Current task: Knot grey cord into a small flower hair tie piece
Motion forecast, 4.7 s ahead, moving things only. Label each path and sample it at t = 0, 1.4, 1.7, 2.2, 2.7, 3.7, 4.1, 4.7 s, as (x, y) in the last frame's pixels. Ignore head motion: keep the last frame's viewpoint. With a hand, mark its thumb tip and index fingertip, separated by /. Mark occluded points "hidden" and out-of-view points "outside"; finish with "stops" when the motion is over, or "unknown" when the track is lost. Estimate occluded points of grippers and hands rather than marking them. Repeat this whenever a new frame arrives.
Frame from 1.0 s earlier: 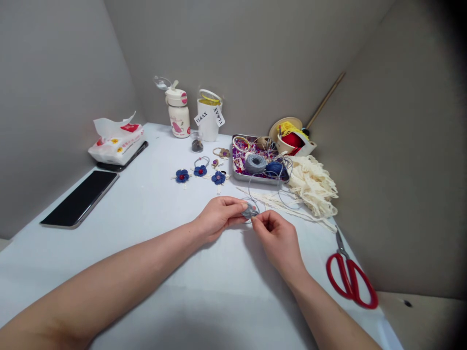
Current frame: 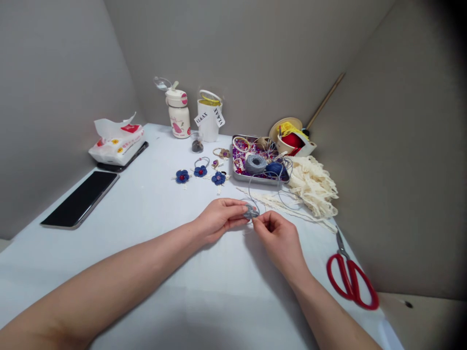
small grey cord flower: (250, 212) (251, 215) (251, 214) (250, 212) (250, 211) (251, 219) (251, 237) (248, 240)
left hand: (252, 210)/(251, 207) (251, 212)/(250, 210) (251, 212)/(252, 211) (250, 210)/(252, 209) (248, 207)/(250, 206) (253, 213)/(251, 213) (257, 230)/(255, 231) (257, 231)/(254, 233)
right hand: (255, 220)/(258, 228) (253, 219)/(258, 228) (254, 218)/(259, 227) (254, 218)/(257, 227) (252, 218)/(254, 224) (261, 214)/(262, 211) (254, 221)/(255, 229) (254, 217)/(255, 225)

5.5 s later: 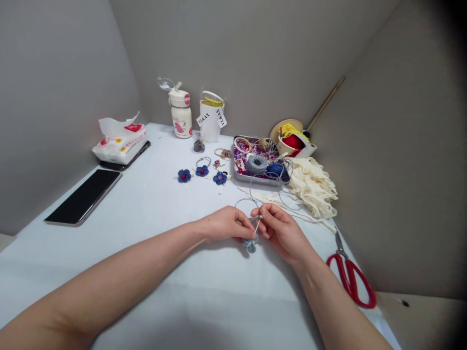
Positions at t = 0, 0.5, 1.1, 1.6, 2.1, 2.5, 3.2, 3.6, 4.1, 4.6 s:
small grey cord flower: (250, 243) (249, 248) (248, 249) (249, 228) (249, 228) (253, 214) (251, 214) (251, 215) (250, 213) (241, 205)
left hand: (256, 238)/(255, 239) (257, 243)/(256, 242) (256, 245)/(257, 245) (257, 223)/(256, 217) (252, 224)/(253, 203) (255, 206)/(250, 199) (256, 217)/(251, 199) (258, 220)/(254, 201) (258, 219)/(253, 202) (251, 209)/(248, 199)
right hand: (262, 210)/(264, 218) (277, 201)/(280, 210) (282, 200)/(285, 208) (263, 215)/(264, 215) (257, 222)/(258, 229) (261, 211)/(263, 218) (260, 213)/(259, 218) (259, 213)/(261, 220) (256, 214)/(259, 221) (275, 205)/(274, 201)

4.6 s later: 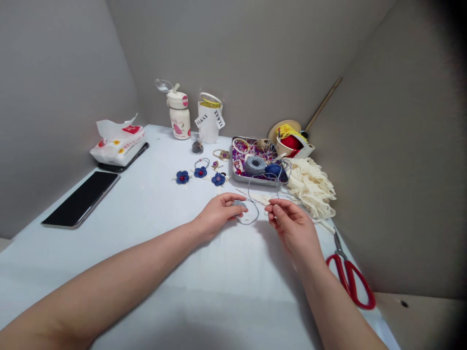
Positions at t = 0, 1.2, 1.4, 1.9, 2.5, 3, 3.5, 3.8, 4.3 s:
small grey cord flower: (239, 206) (239, 208) (238, 209) (242, 223) (241, 229) (241, 228) (239, 224) (242, 211) (237, 207)
left hand: (249, 210)/(246, 200) (250, 213)/(249, 207) (249, 215)/(249, 202) (248, 231)/(252, 219) (247, 228)/(250, 231) (245, 223)/(247, 223) (244, 228)/(241, 223) (247, 213)/(241, 209) (243, 211)/(244, 204)
right hand: (273, 206)/(271, 202) (268, 212)/(258, 211) (263, 215)/(255, 213) (261, 217)/(256, 218) (259, 222)/(254, 223) (258, 223)/(253, 225) (260, 223)/(255, 225) (263, 215)/(259, 216) (255, 220)/(251, 222)

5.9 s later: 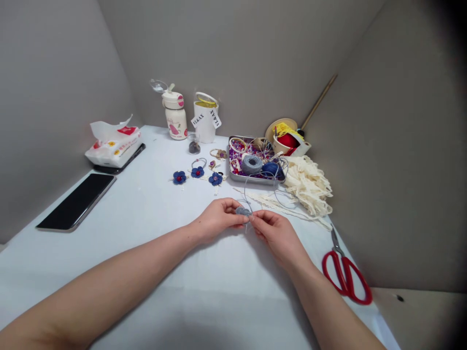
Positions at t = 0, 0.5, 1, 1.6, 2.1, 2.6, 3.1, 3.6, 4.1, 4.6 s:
small grey cord flower: (243, 212) (237, 203) (236, 202) (236, 204) (237, 205) stops
left hand: (252, 220)/(244, 214) (243, 210)/(238, 202) (243, 210)/(237, 201) (244, 209)/(239, 204) (245, 212)/(242, 205) (245, 212)/(242, 206) (244, 212)/(241, 206) (245, 213)/(242, 206) (246, 215)/(242, 207) (244, 211)/(241, 206)

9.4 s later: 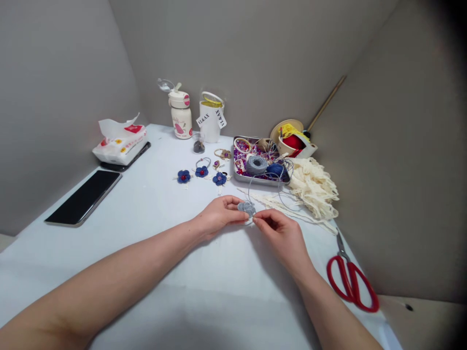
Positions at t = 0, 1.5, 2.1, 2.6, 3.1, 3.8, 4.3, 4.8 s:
small grey cord flower: (247, 209) (246, 209) (248, 212) (246, 221) (253, 230) (255, 244) (256, 243) (255, 240)
left hand: (253, 217)/(246, 207) (253, 214)/(247, 206) (254, 218)/(244, 209) (248, 229)/(253, 217) (251, 240)/(255, 233) (255, 254)/(259, 240) stops
right hand: (257, 219)/(254, 220) (256, 218)/(254, 220) (255, 218)/(261, 214) (252, 224)/(251, 230) (258, 216)/(259, 224) (272, 205)/(274, 213) (272, 206)/(273, 209) (273, 206)/(272, 209)

